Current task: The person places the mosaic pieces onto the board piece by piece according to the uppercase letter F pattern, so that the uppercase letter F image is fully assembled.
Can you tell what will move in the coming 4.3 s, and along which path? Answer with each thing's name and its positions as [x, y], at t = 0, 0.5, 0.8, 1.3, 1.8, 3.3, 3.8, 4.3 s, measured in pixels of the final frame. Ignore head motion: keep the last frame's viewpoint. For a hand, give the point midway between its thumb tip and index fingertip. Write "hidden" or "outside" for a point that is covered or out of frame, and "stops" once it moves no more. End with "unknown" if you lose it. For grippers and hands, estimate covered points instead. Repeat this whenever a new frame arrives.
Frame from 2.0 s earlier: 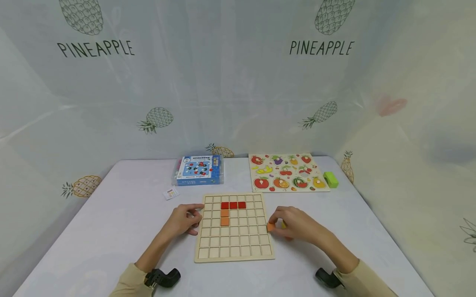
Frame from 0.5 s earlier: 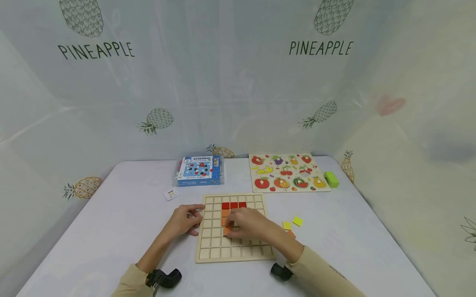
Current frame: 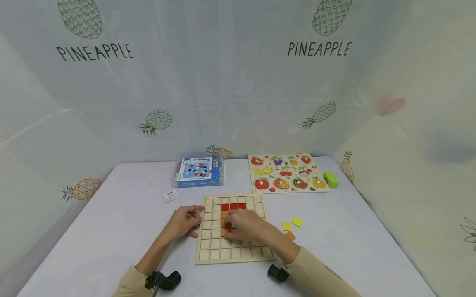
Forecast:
orange mosaic tile: [290, 236] [290, 236] [290, 236] [290, 236] hidden [289, 237] [287, 235] [276, 234]
right hand: [224, 236] [224, 236] [232, 232] [265, 231] [284, 238] [290, 243] [290, 240] [277, 239]

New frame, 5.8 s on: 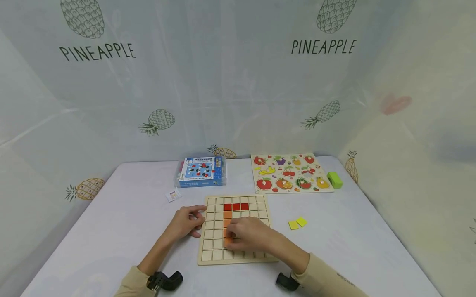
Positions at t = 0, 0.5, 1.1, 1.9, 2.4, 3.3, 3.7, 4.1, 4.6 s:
yellow mosaic tile: [294, 225] [294, 225] [294, 225] [294, 225] [294, 225] [294, 225] [294, 226] [290, 224] [278, 223]
right hand: [227, 247] [227, 247] [234, 242] [285, 229] [295, 230] [298, 231] [298, 231] [294, 229] [281, 228]

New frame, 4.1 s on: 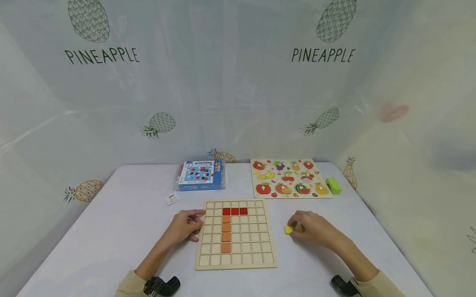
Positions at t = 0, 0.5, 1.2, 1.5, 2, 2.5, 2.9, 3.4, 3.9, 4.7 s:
yellow mosaic tile: [289, 229] [277, 229] [254, 228] [245, 230] [236, 227] stops
right hand: [293, 235] [280, 234] [256, 233] [248, 234] [238, 232] [236, 231] [241, 230] [274, 230] [302, 233] [308, 233]

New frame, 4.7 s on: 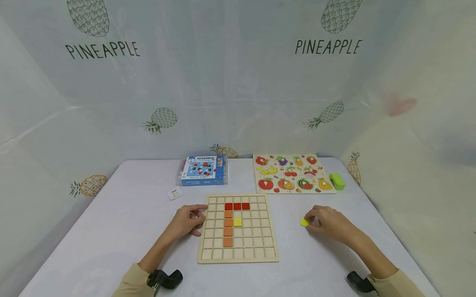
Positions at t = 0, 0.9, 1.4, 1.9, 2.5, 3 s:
yellow mosaic tile: [305, 222] [299, 221] [279, 219] [258, 221] [249, 221] [247, 221]
right hand: [310, 229] [305, 227] [283, 224] [260, 226] [250, 226] [249, 226]

